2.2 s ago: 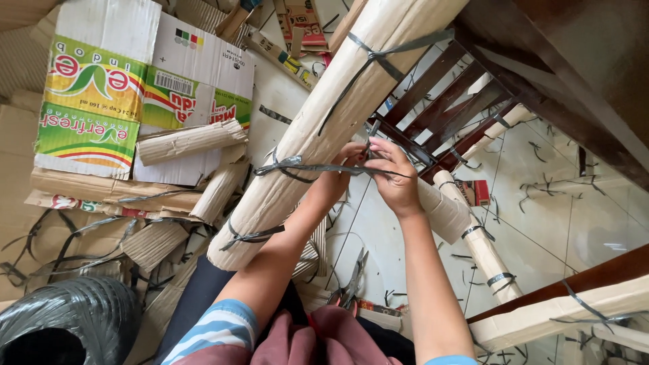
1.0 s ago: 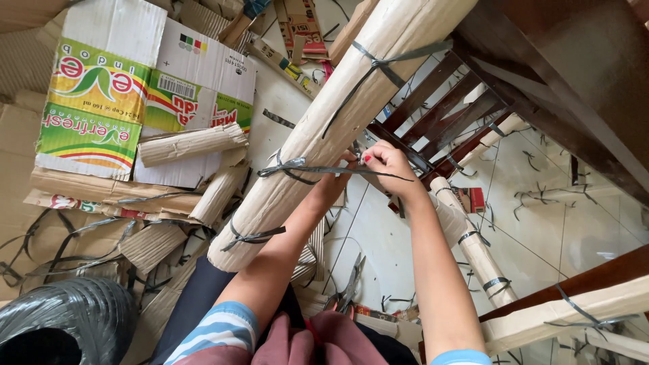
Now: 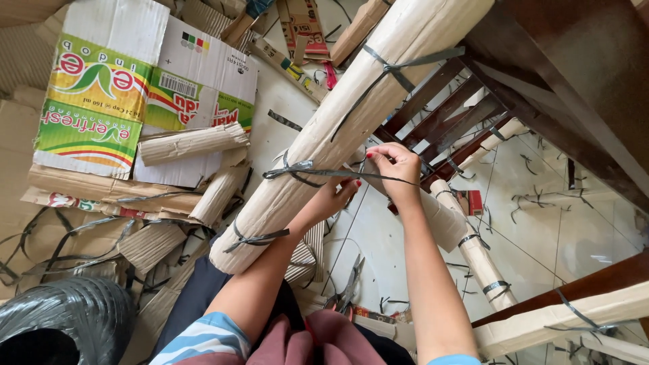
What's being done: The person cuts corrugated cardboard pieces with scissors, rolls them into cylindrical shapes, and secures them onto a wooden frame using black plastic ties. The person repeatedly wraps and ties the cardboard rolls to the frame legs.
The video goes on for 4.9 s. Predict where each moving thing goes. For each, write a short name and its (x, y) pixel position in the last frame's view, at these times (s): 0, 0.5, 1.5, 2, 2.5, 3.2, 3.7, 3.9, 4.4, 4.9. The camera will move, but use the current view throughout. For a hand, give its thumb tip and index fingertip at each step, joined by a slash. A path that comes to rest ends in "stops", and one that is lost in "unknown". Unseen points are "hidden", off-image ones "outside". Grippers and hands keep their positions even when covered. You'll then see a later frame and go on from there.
black plastic tie: (362, 165) (362, 161) (364, 148) (362, 156) (362, 161) (361, 161) (359, 163) (359, 162) (362, 163) (401, 189)
left hand: (359, 185)/(358, 186) (359, 198)/(358, 200) (360, 154)/(365, 147) (359, 155)/(360, 147) (357, 161)/(360, 151) (362, 163)/(359, 154) (360, 164)/(362, 162) (358, 165)/(359, 162) (351, 159)/(346, 151) (332, 204)/(332, 185)
right hand: (367, 151)/(367, 152) (363, 137)/(364, 136) (367, 150)/(368, 136) (368, 158)/(367, 157) (366, 163)/(364, 157) (365, 167)/(361, 158) (362, 165)/(359, 160) (362, 166)/(360, 160) (375, 147)/(373, 148) (367, 213)/(375, 202)

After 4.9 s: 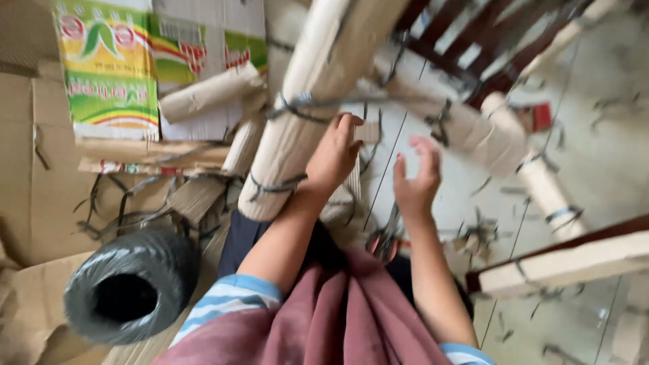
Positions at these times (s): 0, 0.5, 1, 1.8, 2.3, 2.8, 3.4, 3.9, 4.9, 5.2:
black plastic tie: hidden (324, 196) (324, 191) (454, 218) (466, 178) (464, 168) (477, 169) (469, 172) (485, 164) (507, 167)
left hand: (360, 150)/(357, 128) (361, 243)/(356, 234) (332, 203)/(337, 191) (435, 221)/(442, 221) (449, 189)/(453, 193) (449, 179)/(439, 154) (468, 183)/(473, 185) (467, 182)/(471, 181) (479, 180)/(473, 177) (494, 176)/(491, 181)
right hand: (400, 157)/(408, 144) (351, 221)/(352, 210) (335, 194)/(337, 187) (478, 197)/(477, 199) (496, 141)/(499, 135) (492, 113)/(488, 132) (494, 124)/(485, 124) (490, 110)/(486, 128) (498, 151)/(498, 146) (516, 168)/(515, 166)

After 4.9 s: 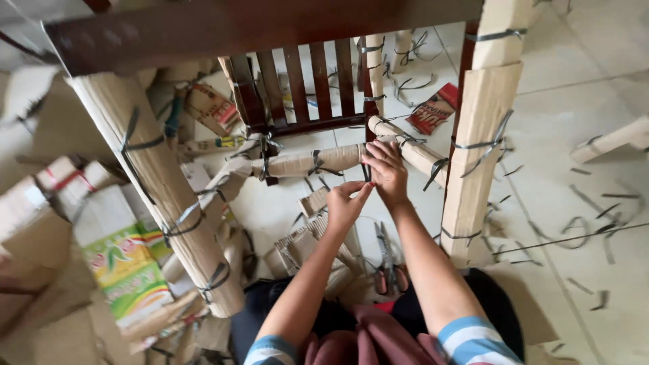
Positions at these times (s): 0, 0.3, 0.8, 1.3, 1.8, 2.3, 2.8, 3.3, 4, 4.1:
black plastic tie: (365, 170) (377, 163) (390, 171) (384, 159) (375, 155) (374, 161) (376, 162) (372, 153) (370, 159) (371, 159)
left hand: (371, 183)/(370, 183) (369, 175)/(375, 178) (381, 161)/(387, 161) (375, 163)/(377, 159) (369, 162)/(375, 156) (367, 173)/(360, 143) (372, 168)/(378, 166) (370, 172)/(374, 174) (364, 149)/(365, 149) (364, 149)/(363, 149)
right hand: (367, 156)/(363, 154) (378, 160)/(376, 159) (380, 167)/(382, 168) (387, 162)/(388, 160) (377, 156)/(375, 156) (376, 162)/(376, 168) (380, 162)/(374, 164) (370, 133)/(364, 131) (374, 163)/(373, 165) (371, 166)/(373, 168)

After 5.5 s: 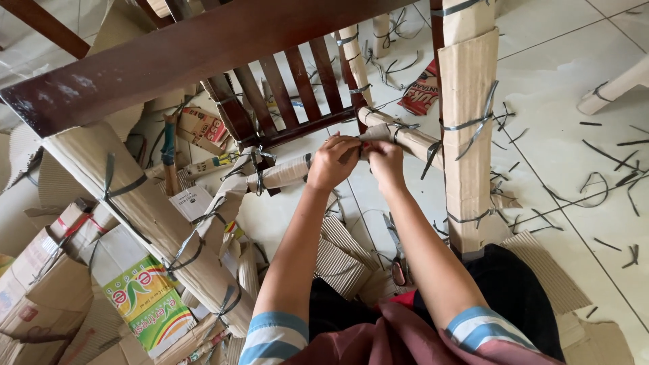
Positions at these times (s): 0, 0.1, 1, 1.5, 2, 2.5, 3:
corrugated cardboard pieces: (341, 260) (341, 260) (328, 252) (316, 259) (290, 355) outside outside
left hand: (358, 149)/(361, 143) (359, 149)/(361, 142) (323, 299)/(329, 296) outside outside outside (224, 276)/(176, 278)
right hand: (366, 147)/(361, 147) (367, 148)/(361, 148) (348, 257)/(366, 230) (366, 252)/(371, 248) outside/(332, 340) outside (445, 197)/(484, 172)

